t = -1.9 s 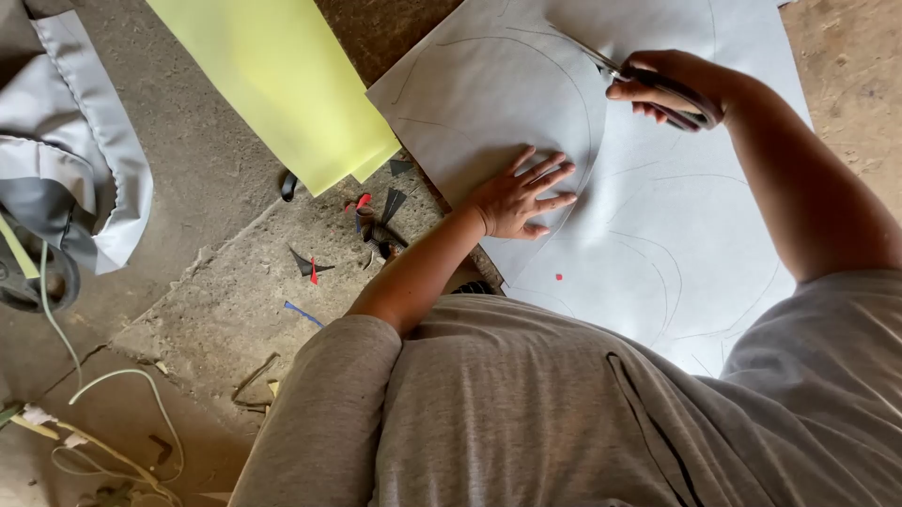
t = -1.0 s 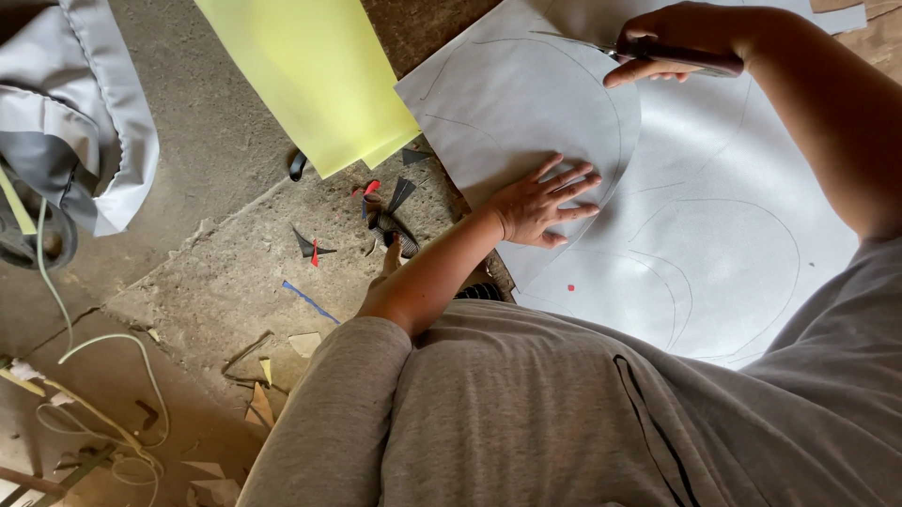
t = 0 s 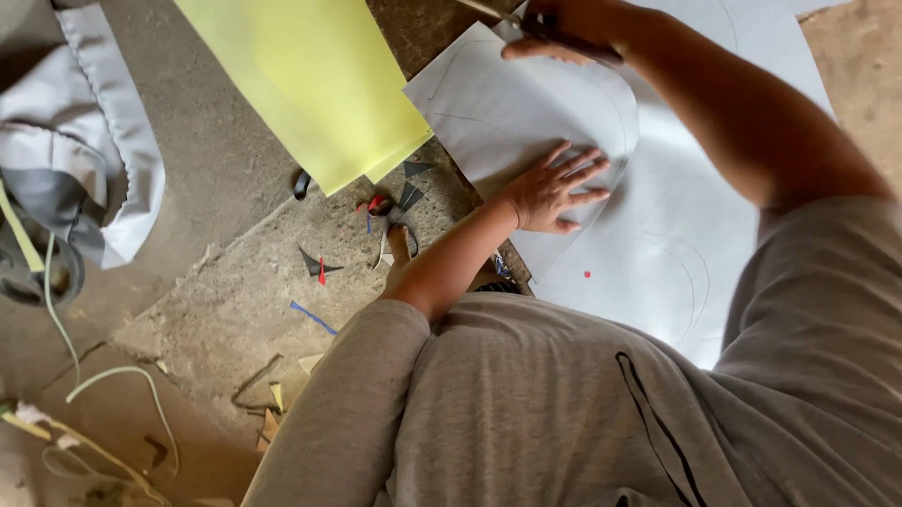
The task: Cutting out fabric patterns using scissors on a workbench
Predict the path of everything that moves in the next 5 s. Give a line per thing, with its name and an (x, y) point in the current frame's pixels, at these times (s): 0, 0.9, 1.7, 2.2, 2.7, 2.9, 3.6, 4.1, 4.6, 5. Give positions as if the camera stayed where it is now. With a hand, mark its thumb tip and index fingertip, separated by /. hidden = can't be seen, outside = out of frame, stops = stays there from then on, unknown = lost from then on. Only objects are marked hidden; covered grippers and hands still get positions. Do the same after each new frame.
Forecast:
large scissors with dark handles: (538, 30) (537, 355) (540, 354) (540, 357) (542, 360) (552, 357) (568, 370) (544, 369) (550, 364) (551, 354)
rounded pale fabric piece with black reverse: (521, 120) (526, 134) (568, 213) (567, 226) (567, 225) (568, 230) (575, 241) (617, 233) (608, 238) (608, 235)
left hand: (582, 228)/(611, 190) (535, 204)/(553, 199) (545, 291)/(568, 303) (546, 304)/(567, 315) (542, 306)/(563, 318) (535, 309)/(555, 324) (523, 315)/(537, 333) (570, 310)/(583, 285) (562, 329)/(583, 322) (561, 327)/(579, 321)
right hand: (503, 55)/(528, 44) (536, 341)/(521, 355) (551, 344)/(530, 343) (548, 347)/(527, 351) (553, 351)/(526, 349) (564, 348)/(540, 343) (588, 361)/(555, 360) (553, 360)/(532, 362) (562, 355)/(539, 351) (571, 345)/(549, 337)

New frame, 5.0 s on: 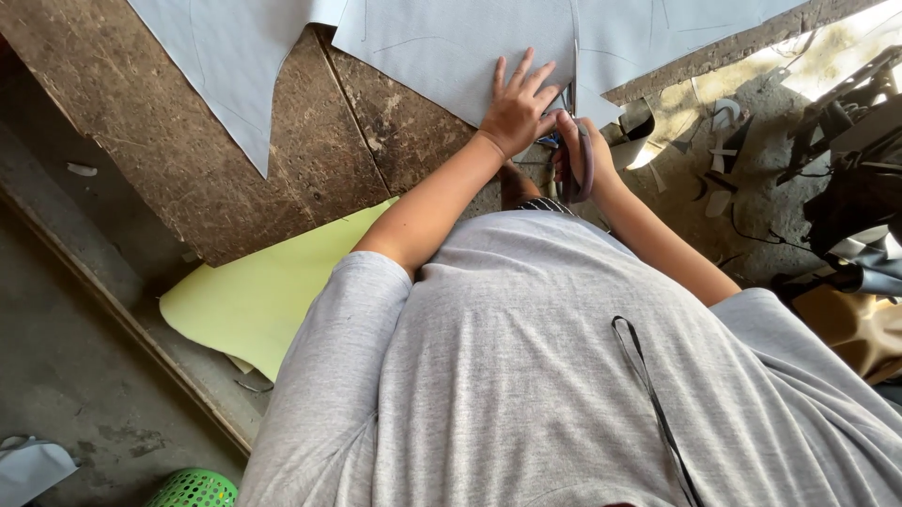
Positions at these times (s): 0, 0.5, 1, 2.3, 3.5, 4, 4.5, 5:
large scissors with dark handles: (574, 134) (580, 139) (590, 135) (619, 117) (589, 129) (601, 122) (611, 125) (624, 115)
rounded pale fabric piece with black reverse: (472, 42) (480, 41) (497, 47) (533, 57) (515, 44) (516, 49) (523, 54) (531, 53)
left hand: (561, 111)/(557, 88) (558, 111)/(556, 110) (557, 130)/(568, 122) (530, 166)/(533, 164) (558, 114)/(578, 81) (553, 131)/(575, 106) (545, 145)/(569, 124) (536, 151)/(567, 142)
right hand: (560, 112)/(560, 131) (575, 118)/(561, 147) (588, 111)/(566, 146) (610, 93)/(599, 124) (596, 100)/(562, 133) (595, 97)/(579, 123) (606, 99)/(590, 134) (617, 87)/(606, 120)

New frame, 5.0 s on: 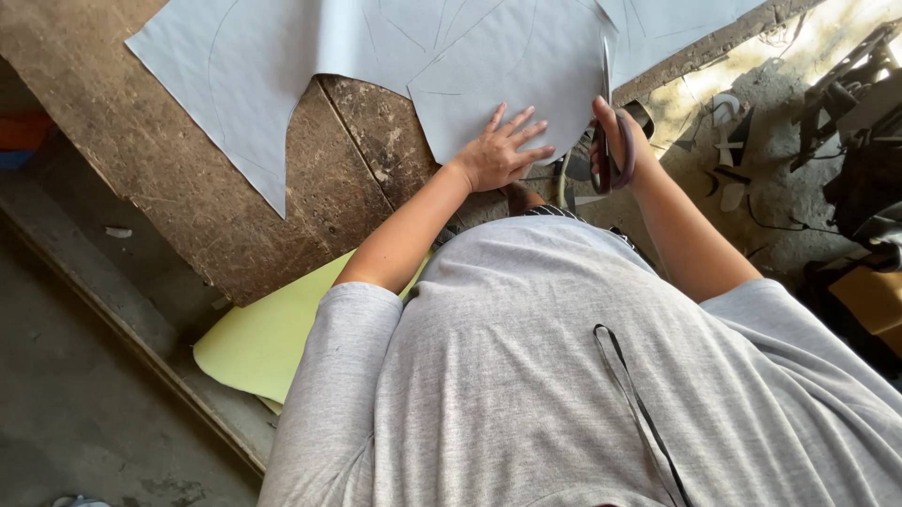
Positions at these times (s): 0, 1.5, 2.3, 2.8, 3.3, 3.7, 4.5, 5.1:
large scissors with dark handles: (610, 118) (600, 120) (602, 123) (612, 131) (616, 123) (616, 116) (591, 132) (576, 143)
rounded pale fabric piece with black reverse: (514, 73) (504, 63) (502, 77) (504, 77) (503, 76) (503, 82) (422, 99) (458, 85)
left hand: (531, 163)/(560, 151) (555, 124)/(571, 103) (559, 131)/(577, 109) (555, 133)/(571, 118) (553, 141)/(570, 127) (552, 149)/(569, 140) (359, 104)/(345, 86) (410, 58)/(372, 34)
right hand: (598, 93)/(594, 126) (597, 92)/(577, 126) (603, 97)/(584, 127) (596, 114)/(596, 140) (601, 105)/(598, 132) (605, 92)/(604, 126) (574, 119)/(574, 144) (561, 136)/(562, 157)

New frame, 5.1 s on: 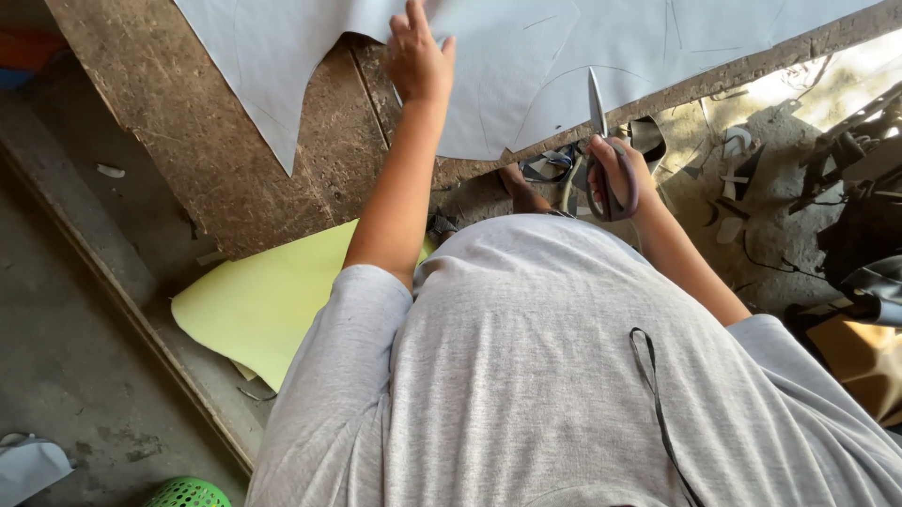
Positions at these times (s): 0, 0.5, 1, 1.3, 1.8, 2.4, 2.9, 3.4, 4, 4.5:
large scissors with dark handles: (605, 146) (593, 153) (574, 163) (570, 163) (582, 197) (566, 221) (552, 226) (556, 210) (543, 202) (578, 234)
rounded pale fabric piece with black reverse: (493, 70) (502, 79) (510, 90) (510, 89) (464, 86) (456, 120) (465, 137) (440, 104) (430, 62) (451, 90)
left hand: (449, 35)/(416, 3) (475, 67)/(473, 19) (477, 95)/(452, 43) (474, 90)/(472, 64) (420, 47)/outside (412, 90)/(361, 42) (412, 120)/(357, 66) (397, 101)/(367, 63) (440, 112)/(388, 77) (441, 134)/(408, 96)
right hand: (591, 136)/(588, 158) (574, 146)/(583, 170) (556, 159)/(569, 180) (551, 164)/(565, 180) (582, 237)/(543, 189) (569, 275)/(542, 216) (553, 282)/(538, 224) (526, 232)/(530, 208) (513, 225)/(530, 199) (550, 256)/(530, 212)

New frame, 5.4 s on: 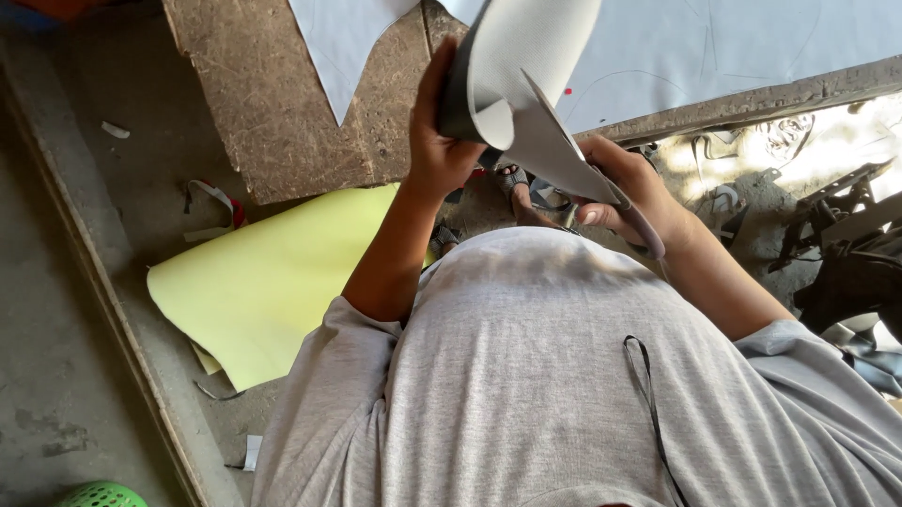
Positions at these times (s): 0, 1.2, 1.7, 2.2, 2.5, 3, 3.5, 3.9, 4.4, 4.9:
large scissors with dark handles: (599, 176) (450, 209) (408, 219) (396, 209) (394, 207) (377, 182) (413, 87) outside outside outside
large pale fabric sheet with traced patterns: (691, 54) (691, 54) (691, 54) (691, 54) (691, 54) (691, 54) (691, 54) (691, 54) (691, 54) outside
rounded pale fabric piece with black reverse: (519, 77) (332, 163) (319, 177) (318, 184) (320, 190) (323, 202) (365, 117) outside hidden hidden
dark pointed fabric offcut: hidden hidden hidden hidden hidden hidden hidden (541, 84) outside outside
left hand: (498, 113)/(444, 46) (339, 199)/(271, 158) (342, 218)/(273, 171) (362, 227)/(305, 184) (362, 231)/(308, 188) (368, 244)/(315, 211) (410, 176)/(358, 139) (510, 5)/outside unknown
right hand: (585, 218)/(564, 169) (451, 254)/(446, 209) (402, 255)/(392, 211) (375, 231)/(391, 206) (374, 229)/(378, 201) (356, 201)/(359, 189) (400, 97)/(408, 104) outside outside/(574, 13) (438, 1)/outside

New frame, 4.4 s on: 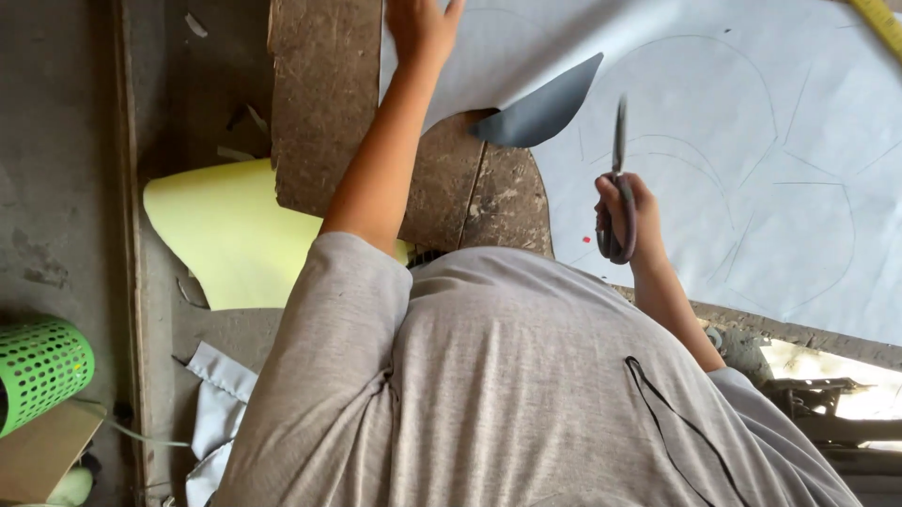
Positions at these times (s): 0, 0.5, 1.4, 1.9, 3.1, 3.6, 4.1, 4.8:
large scissors with dark handles: (617, 183) (519, 88) (548, 233) (559, 249) (507, 187) (520, 153) (552, 146) (581, 117)
large pale fabric sheet with traced patterns: (705, 141) (605, 130) (573, 150) (573, 150) (597, 159) (591, 149) (632, 140) (649, 110)
dark pointed fabric offcut: (547, 110) (547, 110) (527, 146) (499, 285) hidden hidden hidden hidden
right hand: (602, 177)/(605, 191) (505, 105)/(522, 76) (540, 215)/(537, 227) (560, 232)/(553, 234) (505, 161)/(495, 182) (519, 124)/(511, 149) (544, 117)/(542, 145) (556, 106)/(572, 129)

